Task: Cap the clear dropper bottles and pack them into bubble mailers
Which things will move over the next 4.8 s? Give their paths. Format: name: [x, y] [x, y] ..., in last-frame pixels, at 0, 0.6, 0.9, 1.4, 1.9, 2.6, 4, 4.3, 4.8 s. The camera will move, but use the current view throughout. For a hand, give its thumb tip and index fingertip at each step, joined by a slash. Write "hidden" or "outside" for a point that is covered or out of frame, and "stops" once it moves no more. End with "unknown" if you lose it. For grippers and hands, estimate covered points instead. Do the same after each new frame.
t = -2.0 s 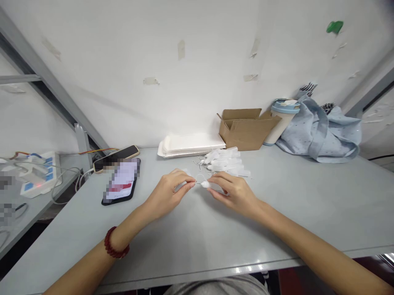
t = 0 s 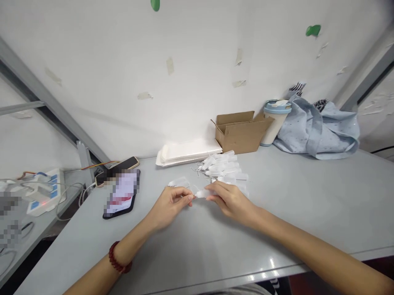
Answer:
clear dropper bottle: [207, 193] [209, 188] [206, 191] [198, 202] [182, 194] [179, 186] hidden hidden hidden
clear dropper bottle: hidden hidden hidden hidden [222, 182] [210, 182] [208, 184] [208, 188] [207, 192]
left hand: [195, 195]/[193, 206] [194, 197]/[196, 196] [195, 196]/[194, 203] [182, 204]/[180, 215] [173, 188]/[174, 177] [185, 189]/[183, 169] [192, 190]/[194, 200] [192, 191]/[195, 200] [194, 197]/[193, 210]
right hand: [209, 196]/[205, 192] [212, 188]/[206, 186] [210, 193]/[204, 190] [207, 202]/[198, 193] [215, 186]/[219, 185] [213, 185]/[209, 180] [214, 182]/[206, 182] [212, 184]/[207, 188] [211, 188]/[206, 192]

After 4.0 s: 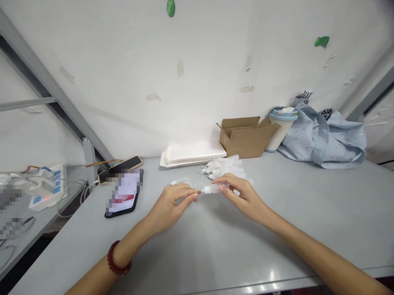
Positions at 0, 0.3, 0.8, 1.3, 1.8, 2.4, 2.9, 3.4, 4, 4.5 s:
clear dropper bottle: [213, 188] [213, 193] [212, 196] [213, 197] [214, 194] [213, 196] [191, 198] [188, 197] [186, 196] hidden
clear dropper bottle: hidden hidden hidden hidden hidden hidden [233, 189] [233, 189] [232, 189] [219, 186]
left hand: [197, 194]/[198, 204] [197, 194]/[199, 204] [198, 201]/[197, 215] [199, 201]/[201, 214] [199, 196]/[202, 205] [200, 199]/[202, 210] [179, 195]/[179, 205] [193, 201]/[187, 173] [189, 200]/[187, 179] [197, 196]/[200, 190]
right hand: [219, 186]/[211, 187] [217, 189]/[212, 193] [216, 193]/[211, 196] [216, 199]/[210, 194] [216, 190]/[212, 192] [214, 196]/[210, 197] [223, 181]/[222, 181] [231, 188]/[236, 192] [230, 192]/[227, 187] [221, 187]/[217, 184]

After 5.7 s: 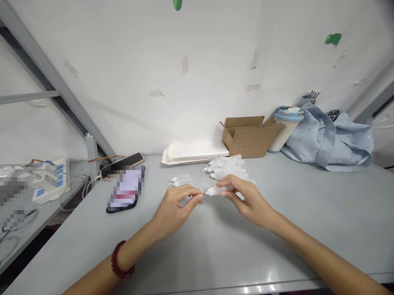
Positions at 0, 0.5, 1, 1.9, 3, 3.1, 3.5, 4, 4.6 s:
clear dropper bottle: [218, 190] [216, 193] [214, 192] hidden [187, 194] [186, 194] [186, 194] hidden hidden
clear dropper bottle: hidden hidden hidden [244, 199] [237, 203] [235, 202] [224, 199] [224, 193] [222, 197]
right hand: [224, 191]/[216, 187] [225, 194]/[215, 190] [222, 194]/[214, 191] [236, 188]/[240, 191] [239, 205]/[237, 206] unknown

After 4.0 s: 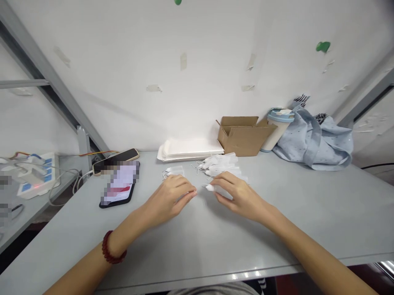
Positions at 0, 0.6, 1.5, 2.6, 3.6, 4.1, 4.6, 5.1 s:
clear dropper bottle: [217, 188] [216, 191] [216, 191] [216, 192] [214, 194] [212, 199] [214, 189] [215, 192]
left hand: [195, 193]/[197, 196] [197, 193]/[200, 194] [196, 192]/[200, 194] [198, 192]/[199, 199] [195, 195]/[196, 202] [196, 200]/[195, 208] [195, 193]/[200, 197] [196, 193]/[201, 197]
right hand: [217, 192]/[209, 188] [216, 195]/[208, 191] [216, 196]/[207, 191] [217, 197]/[207, 192] [216, 196]/[207, 193] [219, 200]/[203, 198] [212, 196]/[207, 184] [213, 198]/[207, 191]

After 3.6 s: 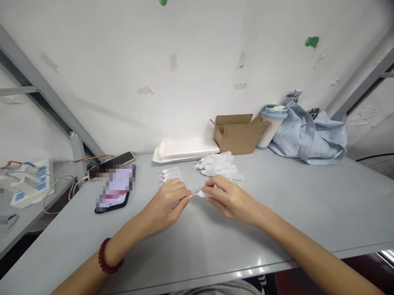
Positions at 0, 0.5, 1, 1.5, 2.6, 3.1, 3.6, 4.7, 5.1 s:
clear dropper bottle: [209, 194] [207, 199] [208, 190] [209, 192] [209, 198] [205, 199] [179, 197] [176, 197] hidden
clear dropper bottle: hidden hidden hidden hidden [229, 185] [229, 185] [227, 185] [217, 193] [214, 197]
left hand: [190, 196]/[192, 203] [192, 201]/[191, 210] [190, 194]/[196, 198] [191, 194]/[196, 198] [194, 200]/[196, 207] [197, 209]/[201, 194] [174, 199]/[175, 199] [187, 191]/[191, 186] [192, 196]/[195, 205]
right hand: [211, 196]/[202, 194] [214, 200]/[199, 199] [207, 196]/[202, 185] [208, 199]/[202, 192] [208, 204]/[202, 199] [201, 207]/[198, 202] [216, 186]/[219, 183] [213, 198]/[212, 194] [211, 202]/[208, 199]

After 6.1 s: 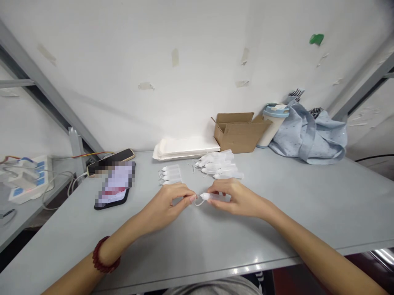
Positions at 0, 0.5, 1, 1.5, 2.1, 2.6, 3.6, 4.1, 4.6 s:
left hand: [196, 196]/[198, 205] [195, 197]/[199, 205] [195, 197]/[200, 203] [196, 198]/[198, 207] [196, 201]/[200, 209] [197, 201]/[197, 215] [194, 201]/[194, 210] [191, 191]/[197, 195] [194, 196]/[194, 208]

